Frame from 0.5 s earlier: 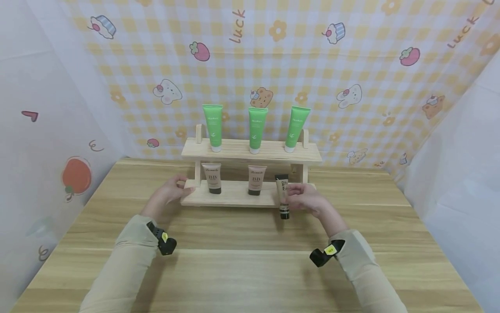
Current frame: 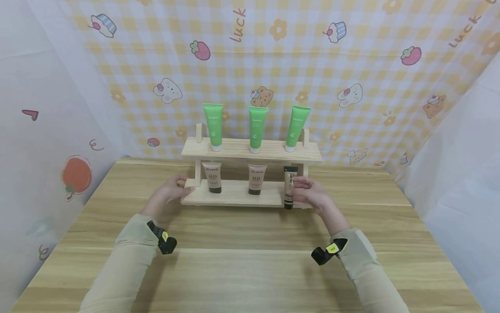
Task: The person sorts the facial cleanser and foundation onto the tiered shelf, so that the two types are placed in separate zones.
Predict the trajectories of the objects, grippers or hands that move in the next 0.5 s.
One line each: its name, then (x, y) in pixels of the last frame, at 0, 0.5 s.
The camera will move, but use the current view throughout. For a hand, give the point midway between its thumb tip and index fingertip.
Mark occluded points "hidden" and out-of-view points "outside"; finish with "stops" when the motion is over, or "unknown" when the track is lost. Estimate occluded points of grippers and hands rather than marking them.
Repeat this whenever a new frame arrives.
beige foundation tube with black ends: (290, 187) (295, 179)

